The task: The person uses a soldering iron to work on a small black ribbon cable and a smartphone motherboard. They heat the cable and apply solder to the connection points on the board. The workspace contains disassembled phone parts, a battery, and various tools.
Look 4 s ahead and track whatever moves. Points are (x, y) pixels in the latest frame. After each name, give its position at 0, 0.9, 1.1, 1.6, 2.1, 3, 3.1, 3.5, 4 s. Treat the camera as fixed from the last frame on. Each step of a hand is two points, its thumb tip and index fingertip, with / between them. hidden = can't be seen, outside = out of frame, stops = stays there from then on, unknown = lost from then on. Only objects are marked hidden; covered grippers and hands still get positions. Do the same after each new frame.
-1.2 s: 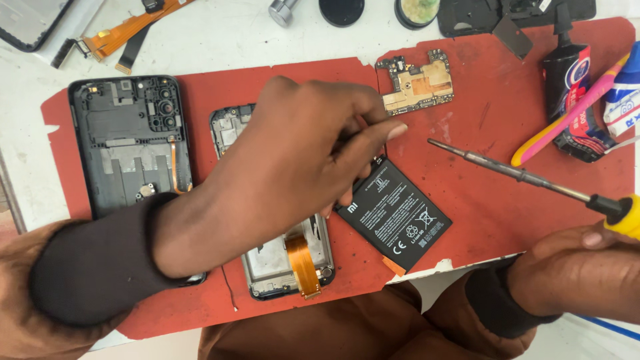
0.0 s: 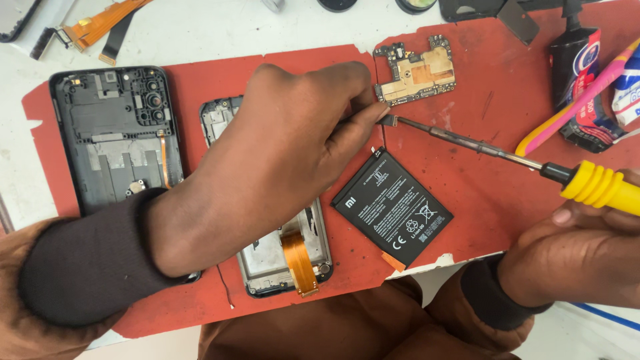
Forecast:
yellow-handled soldering iron: (552, 172) (559, 158) (610, 166) (582, 157) (551, 188) (551, 200) (541, 196) (541, 202) (533, 201)
small black ribbon cable: (386, 120) (384, 119) (390, 116) (381, 113) (374, 120) stops
left hand: (382, 114)/(355, 117) (380, 115)/(353, 114) (387, 113)/(365, 108) (376, 122)/(367, 122) (374, 119)/(368, 118) (374, 124)/(367, 122) stops
right hand: outside/(593, 204) outside/(607, 208) outside/(605, 225) outside/(596, 223) outside/(604, 208) (633, 249)/(600, 239) (630, 246)/(595, 230) (625, 241)/(592, 234) (613, 235)/(588, 229)

